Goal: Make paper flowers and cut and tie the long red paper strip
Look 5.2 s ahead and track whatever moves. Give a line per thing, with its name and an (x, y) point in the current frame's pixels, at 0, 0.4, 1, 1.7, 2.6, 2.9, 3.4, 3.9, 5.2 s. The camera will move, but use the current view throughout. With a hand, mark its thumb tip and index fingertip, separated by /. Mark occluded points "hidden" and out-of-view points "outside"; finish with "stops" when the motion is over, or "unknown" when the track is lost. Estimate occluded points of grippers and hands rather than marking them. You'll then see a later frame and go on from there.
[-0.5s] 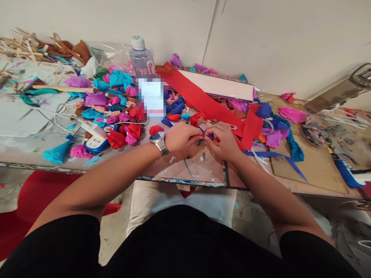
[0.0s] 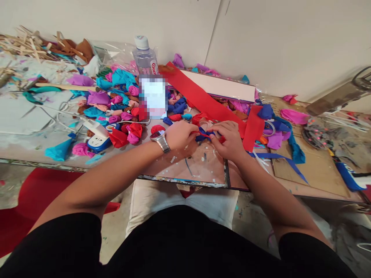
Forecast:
red crepe paper strip: (204, 135) (207, 136) (198, 141) (187, 148) (193, 149) (196, 147) (201, 135) (192, 137) (185, 148)
left hand: (198, 134)/(196, 136) (201, 137)/(200, 140) (202, 140)/(199, 146) (200, 144)/(203, 148) (208, 147)/(208, 151) (215, 150)/(211, 148) (212, 140)/(203, 144) (201, 135)/(201, 149) (200, 147)/(195, 151)
right hand: (210, 135)/(208, 132) (204, 138)/(203, 136) (204, 140)/(204, 139) (204, 139)/(201, 138) (211, 133)/(209, 133) (214, 129)/(212, 130) (207, 134)/(204, 136) (205, 127)/(204, 128) (197, 140)/(195, 141)

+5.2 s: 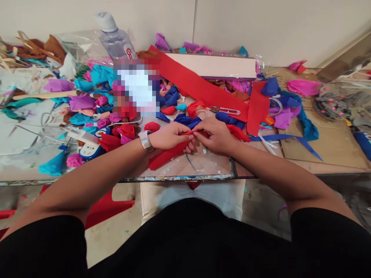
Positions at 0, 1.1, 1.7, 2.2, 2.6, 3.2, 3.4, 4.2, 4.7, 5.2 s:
red crepe paper strip: (183, 144) (185, 131) (194, 131) (194, 132) (189, 134) (188, 134) (188, 138) (185, 142) stops
left hand: (199, 140)/(195, 144) (194, 130)/(189, 137) (192, 132)/(188, 134) (193, 133)/(188, 135) (195, 134)/(188, 140) (197, 138)/(195, 145) (198, 136)/(194, 144) (196, 142)/(194, 144) (201, 140)/(195, 145) (196, 131)/(195, 142)

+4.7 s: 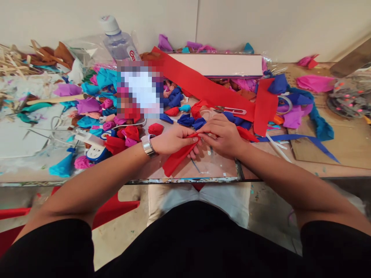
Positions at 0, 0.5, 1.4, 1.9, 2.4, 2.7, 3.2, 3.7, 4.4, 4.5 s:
red crepe paper strip: (190, 144) (188, 143) (195, 135) (196, 137) (194, 136) (195, 135) (189, 146) (193, 136) stops
left hand: (205, 142)/(199, 146) (200, 133)/(199, 144) (201, 141)/(196, 148) (204, 140)/(199, 150) (200, 141)/(197, 145) (201, 138)/(197, 145) (205, 139)/(201, 145) (206, 140)/(200, 144) (199, 139)/(201, 142) (199, 139)/(198, 142)

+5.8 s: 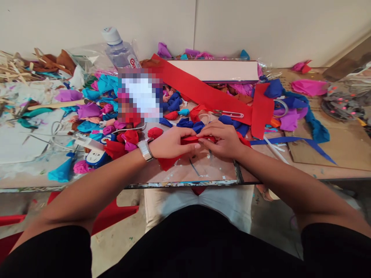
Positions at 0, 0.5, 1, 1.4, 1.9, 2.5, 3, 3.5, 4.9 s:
red crepe paper strip: (191, 140) (191, 141) (188, 152) (187, 150) (188, 148) (188, 145) (193, 138) (193, 136) (192, 142)
left hand: (201, 146)/(198, 145) (199, 144)/(192, 151) (202, 144)/(197, 152) (200, 140)/(197, 145) (197, 136)/(194, 142) (202, 138)/(197, 145) (197, 138)/(191, 142) (198, 137)/(192, 143) (199, 147)/(195, 153)

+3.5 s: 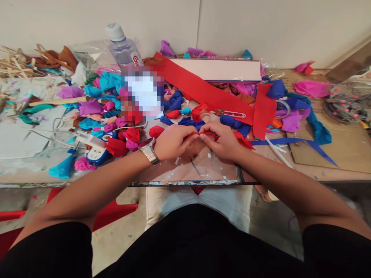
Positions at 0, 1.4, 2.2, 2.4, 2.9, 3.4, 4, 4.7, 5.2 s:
red crepe paper strip: (194, 135) (193, 142) (194, 134) (195, 134) (194, 137) (194, 137) (196, 136) (202, 108) (191, 122)
left hand: (199, 136)/(193, 142) (200, 146)/(196, 153) (200, 133)/(198, 134) (197, 129)/(193, 135) (198, 133)/(195, 139) (197, 142)/(193, 143) (202, 144)/(196, 148) (170, 95)/(186, 105) (193, 117)/(197, 112)
right hand: (200, 136)/(199, 136) (199, 140)/(199, 141) (200, 135)/(199, 126) (202, 132)/(199, 129) (201, 134)/(198, 132) (203, 136)/(201, 136) (204, 133)/(203, 133) (225, 107)/(224, 106) (211, 128)/(206, 127)

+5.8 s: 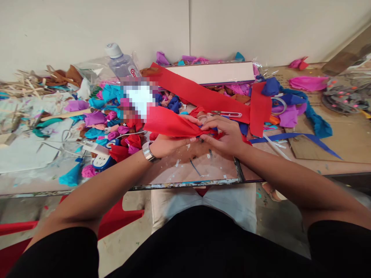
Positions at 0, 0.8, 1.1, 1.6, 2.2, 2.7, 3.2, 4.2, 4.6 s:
red crepe paper strip: (182, 127) (181, 130) (181, 130) (182, 123) (184, 121) (185, 121) (186, 120) (186, 120) (185, 115)
left hand: (200, 137)/(199, 121) (199, 140)/(195, 130) (198, 141)/(198, 127) (195, 131)/(195, 131) (190, 126)/(189, 126) (188, 123)/(184, 120) (187, 121)/(184, 118) (184, 117)/(182, 122) (177, 111)/(178, 117)
right hand: (200, 138)/(201, 132) (199, 141)/(199, 137) (198, 140)/(199, 138) (201, 134)/(202, 128) (200, 136)/(202, 131) (201, 134)/(203, 128) (202, 129)/(206, 125) (200, 134)/(199, 125) (202, 125)/(202, 130)

